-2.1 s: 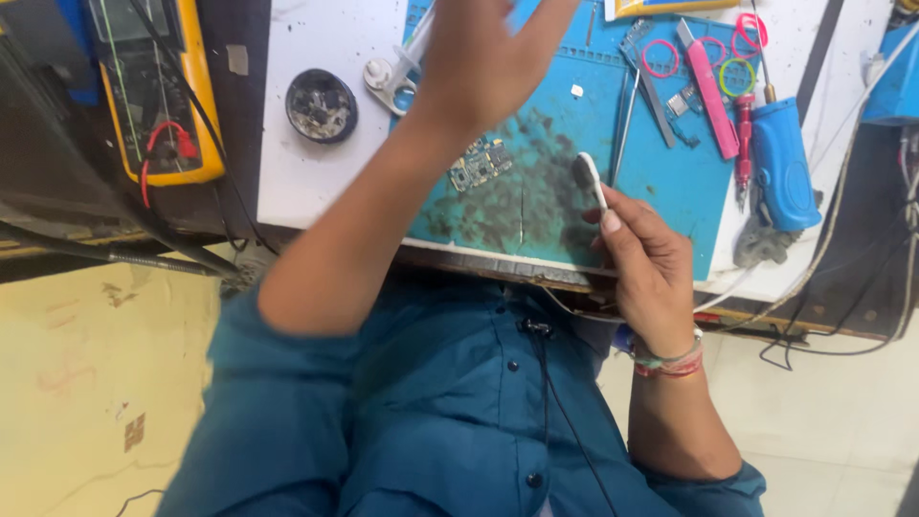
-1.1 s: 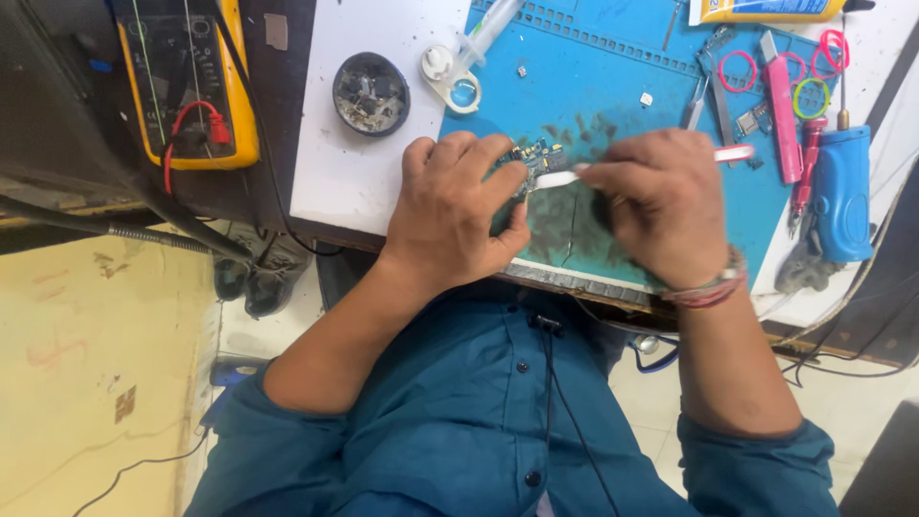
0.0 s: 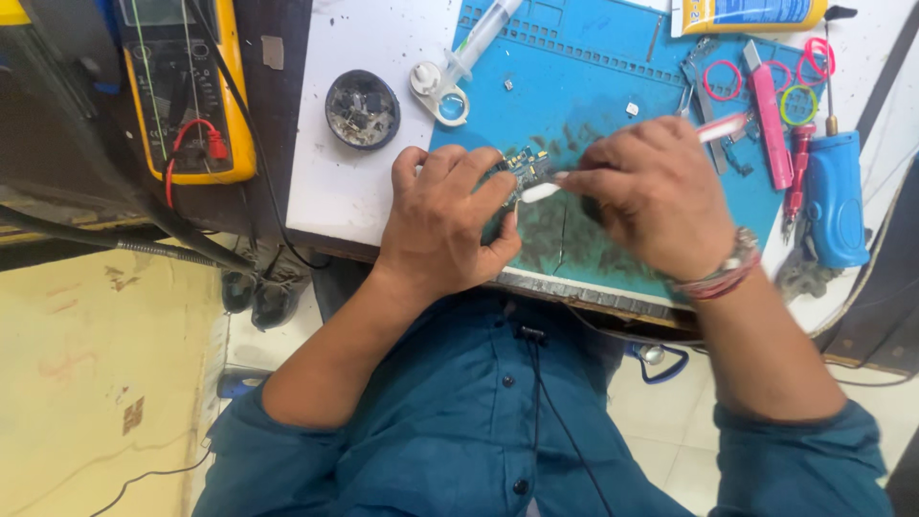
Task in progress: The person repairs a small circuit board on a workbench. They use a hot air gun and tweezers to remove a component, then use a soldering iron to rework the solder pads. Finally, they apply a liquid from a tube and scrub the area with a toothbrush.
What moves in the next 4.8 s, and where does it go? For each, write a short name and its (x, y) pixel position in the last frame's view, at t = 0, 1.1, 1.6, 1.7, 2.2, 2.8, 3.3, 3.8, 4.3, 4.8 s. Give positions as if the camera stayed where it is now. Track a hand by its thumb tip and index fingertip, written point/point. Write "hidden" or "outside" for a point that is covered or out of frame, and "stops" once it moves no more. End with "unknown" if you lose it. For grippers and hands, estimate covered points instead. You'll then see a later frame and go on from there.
red and white toothbrush: (633, 159) (647, 127) (619, 146) (658, 122) (630, 140) (625, 143) (630, 144) (636, 136) (613, 154) (642, 135)
right hand: (612, 189)/(574, 176) (607, 176)/(571, 162) (604, 177)/(566, 166) (614, 172)/(571, 157) (611, 181)/(570, 169) (611, 182)/(569, 171) (609, 178)/(572, 166) (606, 182)/(563, 169) (611, 187)/(571, 175) (611, 174)/(570, 159)

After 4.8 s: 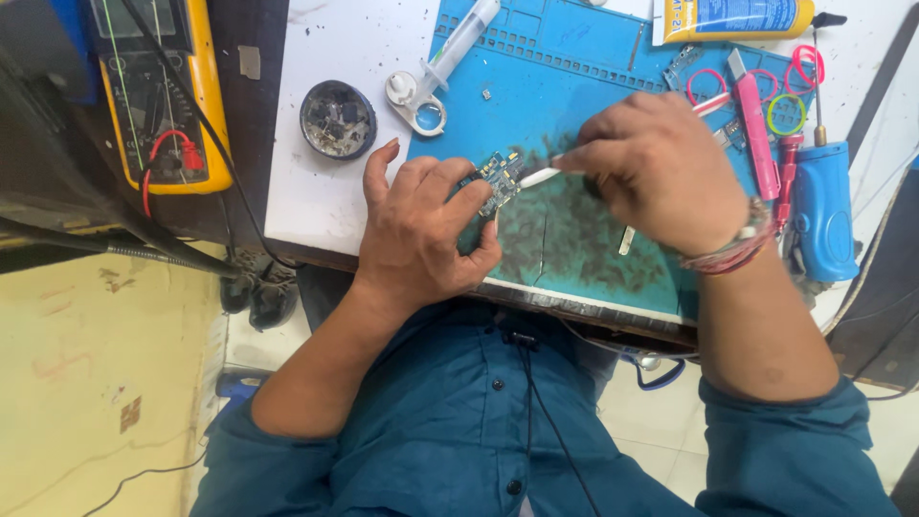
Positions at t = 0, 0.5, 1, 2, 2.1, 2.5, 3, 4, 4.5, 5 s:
red and white toothbrush: (625, 141) (602, 152) (604, 160) (651, 141) (653, 141) (625, 158) (614, 171) (623, 160) (646, 147) (662, 124)
pink utility knife: (754, 126) (754, 126) (754, 126) (754, 126) (754, 126) (754, 126) (754, 126) (754, 126) (754, 126) (762, 95)
left hand: (489, 225)/(482, 191) (491, 223)/(483, 189) (491, 227)/(484, 192) (508, 219)/(496, 136) (509, 220)/(503, 138) (509, 223)/(491, 149) (509, 222)/(491, 153) (510, 221)/(493, 152) (509, 221)/(493, 153) (515, 226)/(492, 153)
right hand: (595, 179)/(552, 165) (580, 183)/(540, 173) (581, 192)/(541, 178) (583, 160)/(562, 136) (574, 163)/(565, 140) (551, 181)/(546, 161) (548, 188)/(539, 177) (542, 183)/(540, 174) (563, 157)/(557, 143) (747, 121)/(779, 109)

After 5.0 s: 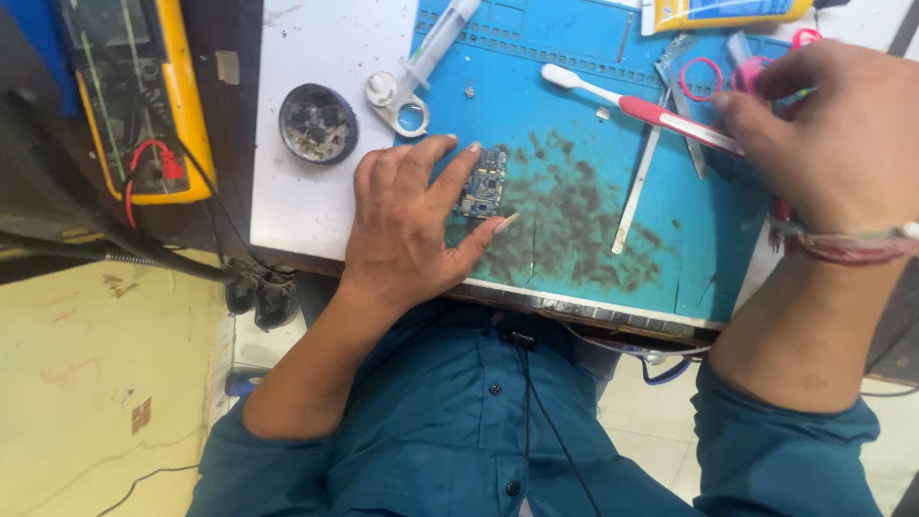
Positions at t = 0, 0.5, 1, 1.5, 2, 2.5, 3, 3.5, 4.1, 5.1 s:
red and white toothbrush: (646, 111) (640, 112) (640, 112) (646, 71) (641, 77) stops
pink utility knife: (752, 75) (804, 48) (590, 183) hidden hidden hidden hidden hidden hidden hidden
left hand: (497, 223)/(470, 150) (497, 225)/(467, 148) (492, 227)/(459, 147) (487, 227)/(464, 133) (486, 225)/(462, 127) (486, 224)/(466, 130) (487, 224)/(466, 134) (487, 224)/(466, 134) (489, 226)/(469, 136) (504, 236)/(488, 142)
right hand: (737, 104)/(771, 90) (808, 69)/(803, 43) (601, 197)/(591, 170) (620, 113)/(618, 93) (526, 183)/(516, 168) (517, 177)/(518, 172) (518, 177)/(518, 172) (519, 179)/(519, 176) (521, 181)/(518, 178) (548, 139)/(552, 137)

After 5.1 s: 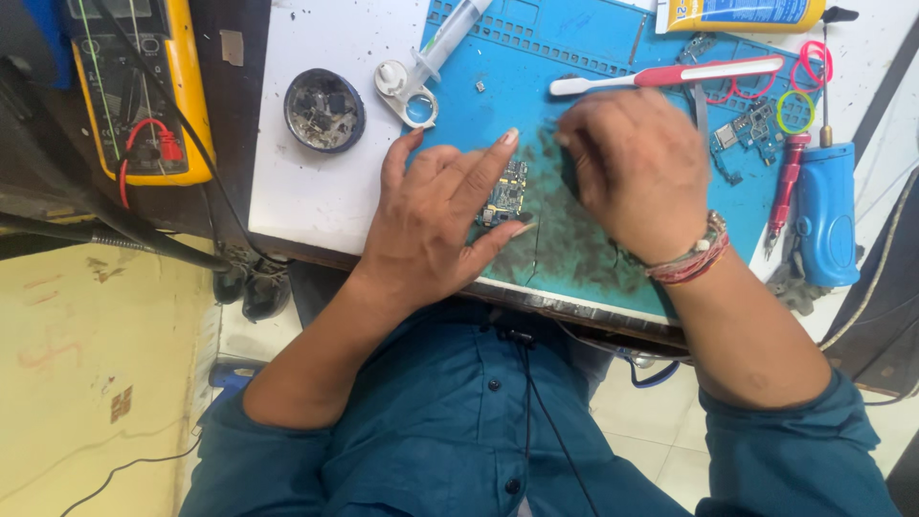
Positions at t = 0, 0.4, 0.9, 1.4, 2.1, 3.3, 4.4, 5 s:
right hand: (568, 135)/(573, 133) (563, 154)/(575, 148) (552, 188)/(546, 175) stops

